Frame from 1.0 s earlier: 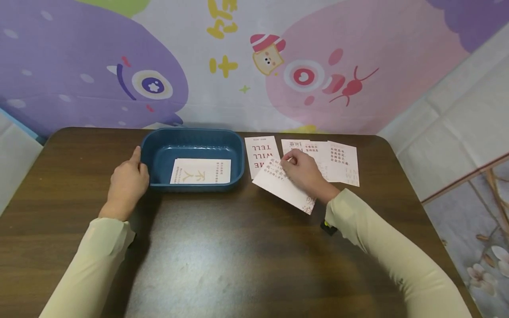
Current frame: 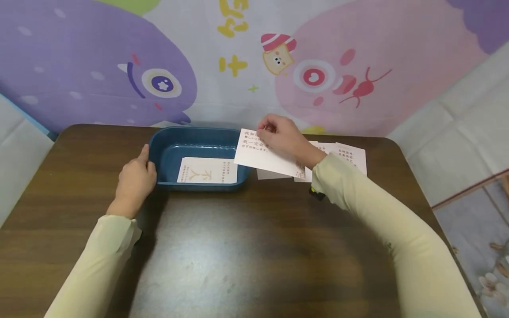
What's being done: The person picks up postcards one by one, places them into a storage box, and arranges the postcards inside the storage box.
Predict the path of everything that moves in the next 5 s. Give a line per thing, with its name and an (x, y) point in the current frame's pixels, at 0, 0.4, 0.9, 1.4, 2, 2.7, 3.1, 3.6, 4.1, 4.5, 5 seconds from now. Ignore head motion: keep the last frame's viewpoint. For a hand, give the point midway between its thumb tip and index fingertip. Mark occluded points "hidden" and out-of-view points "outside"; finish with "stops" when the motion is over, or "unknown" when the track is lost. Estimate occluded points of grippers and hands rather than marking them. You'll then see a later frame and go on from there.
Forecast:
white postcard with horizontal red text and large characters at one end: (270, 154) (259, 153) (246, 152) (233, 149) (224, 148) (209, 150) (204, 154) (203, 162) (203, 165) (201, 168) (203, 171)
right hand: (255, 134) (243, 134) (230, 134) (219, 132) (209, 132) (196, 134) (192, 138) (190, 146) (191, 149) (189, 154) (194, 160)

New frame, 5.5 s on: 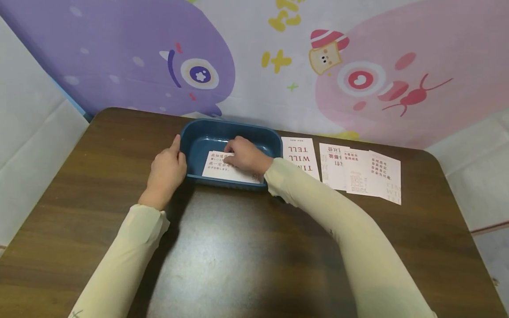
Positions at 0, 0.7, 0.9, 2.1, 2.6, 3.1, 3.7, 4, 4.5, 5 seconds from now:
right hand: (224, 156) (225, 157) (225, 157) (248, 142) (269, 136) (291, 138) (321, 143) (329, 146) (350, 149) (375, 156)

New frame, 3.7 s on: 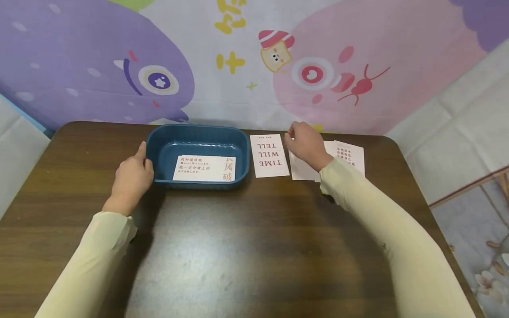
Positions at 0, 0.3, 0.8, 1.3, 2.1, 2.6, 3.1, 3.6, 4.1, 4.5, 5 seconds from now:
white postcard with four lines of bold red Chinese text: (350, 158) (350, 158) (350, 158) (350, 158) (350, 158) (350, 158) (349, 163) (351, 161) (347, 161) (343, 160) (333, 163)
right hand: (286, 138) (294, 141) (315, 142) (338, 146) (348, 164) (349, 165) (351, 163) (355, 161) unknown

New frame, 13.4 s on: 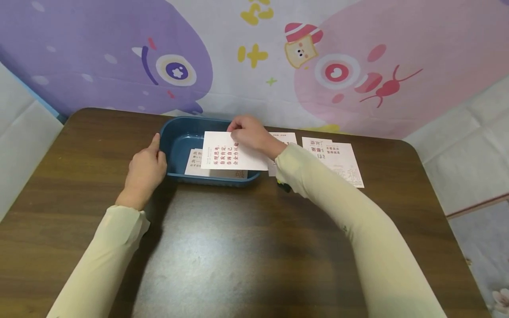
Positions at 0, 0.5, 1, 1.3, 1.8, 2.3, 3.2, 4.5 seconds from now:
white postcard with four lines of bold red Chinese text: (235, 151) (230, 150) (226, 152) (223, 152) (220, 154) (217, 155) (216, 162) (218, 164)
right hand: (229, 135) (225, 135) (222, 136) (220, 136) (217, 138) (215, 140) (215, 146) (216, 150)

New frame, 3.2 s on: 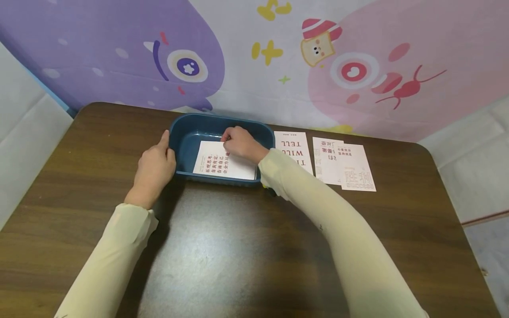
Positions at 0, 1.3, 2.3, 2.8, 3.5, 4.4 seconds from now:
right hand: (224, 145) (225, 149) (236, 140) (247, 134) (261, 132) (275, 132)

